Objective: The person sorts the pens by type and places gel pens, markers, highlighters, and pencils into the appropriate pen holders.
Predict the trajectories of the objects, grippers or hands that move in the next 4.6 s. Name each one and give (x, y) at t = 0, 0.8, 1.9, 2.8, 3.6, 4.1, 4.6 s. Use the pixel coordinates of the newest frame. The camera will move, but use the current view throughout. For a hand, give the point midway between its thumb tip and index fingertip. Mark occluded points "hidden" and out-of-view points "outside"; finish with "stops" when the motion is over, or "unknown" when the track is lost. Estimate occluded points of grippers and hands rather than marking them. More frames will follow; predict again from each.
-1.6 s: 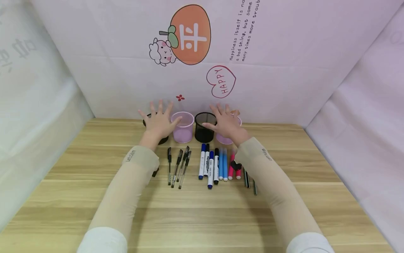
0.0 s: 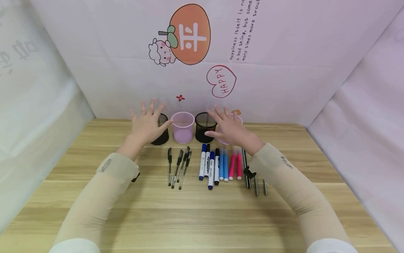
left hand: (173, 111) (165, 114) (158, 116) (158, 120) unknown
right hand: (210, 121) (205, 132) (192, 141) (190, 150) (190, 153) stops

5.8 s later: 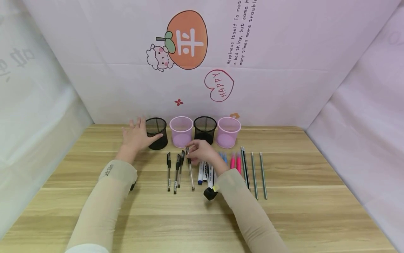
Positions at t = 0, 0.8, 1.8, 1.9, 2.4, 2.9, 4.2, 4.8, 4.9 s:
black-capped gel pen: (190, 169) (190, 159) (181, 139) (181, 136) (176, 130) (177, 121) (164, 128) (157, 133) (157, 133)
right hand: (190, 151) (190, 141) (187, 120) (187, 118) (186, 113) (193, 109) (182, 117) (180, 121) (180, 121)

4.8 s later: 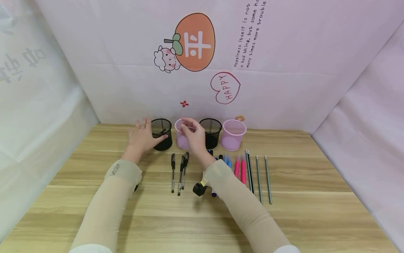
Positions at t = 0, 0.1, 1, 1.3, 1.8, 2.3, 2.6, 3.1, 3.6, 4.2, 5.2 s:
right hand: (185, 122) (186, 122) (186, 134) (186, 141) (190, 145) (193, 146) (192, 149) (188, 156) stops

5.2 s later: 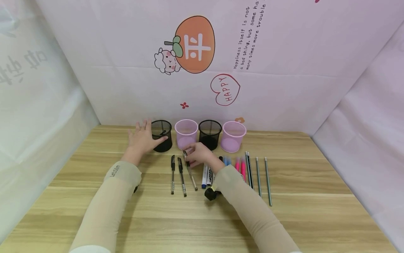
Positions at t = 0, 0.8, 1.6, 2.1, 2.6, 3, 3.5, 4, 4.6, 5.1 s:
black-capped gel pen: (190, 171) (191, 160) (189, 137) (189, 127) (189, 119) (184, 117) (173, 125) (163, 134) hidden hidden
right hand: (188, 155) (187, 144) (193, 119) (198, 111) (202, 106) (199, 106) (189, 114) (187, 118) (184, 124) (183, 134)

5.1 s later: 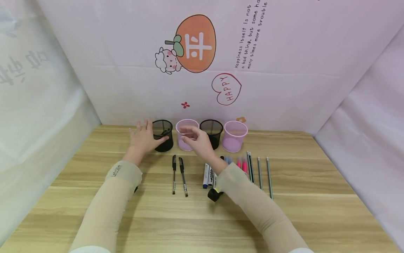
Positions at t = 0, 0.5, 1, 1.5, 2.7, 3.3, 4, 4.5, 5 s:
black-capped gel pen: (183, 177) (183, 177) (183, 177) (183, 177) (183, 175) (185, 172) (187, 171) (188, 169) (184, 159)
right hand: (184, 133) (185, 144) (187, 152) (185, 157) (183, 161) (183, 161) (183, 159) (183, 155) (181, 144)

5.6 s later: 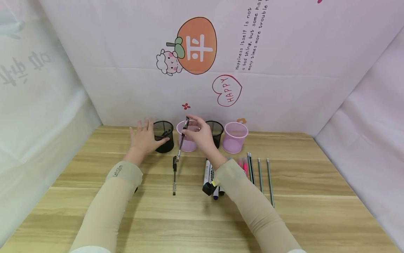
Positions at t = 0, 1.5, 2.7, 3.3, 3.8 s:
black-capped gel pen: (182, 139) (181, 119) (165, 133) hidden hidden
right hand: (188, 123) (196, 110) (185, 117) (184, 124) (183, 137)

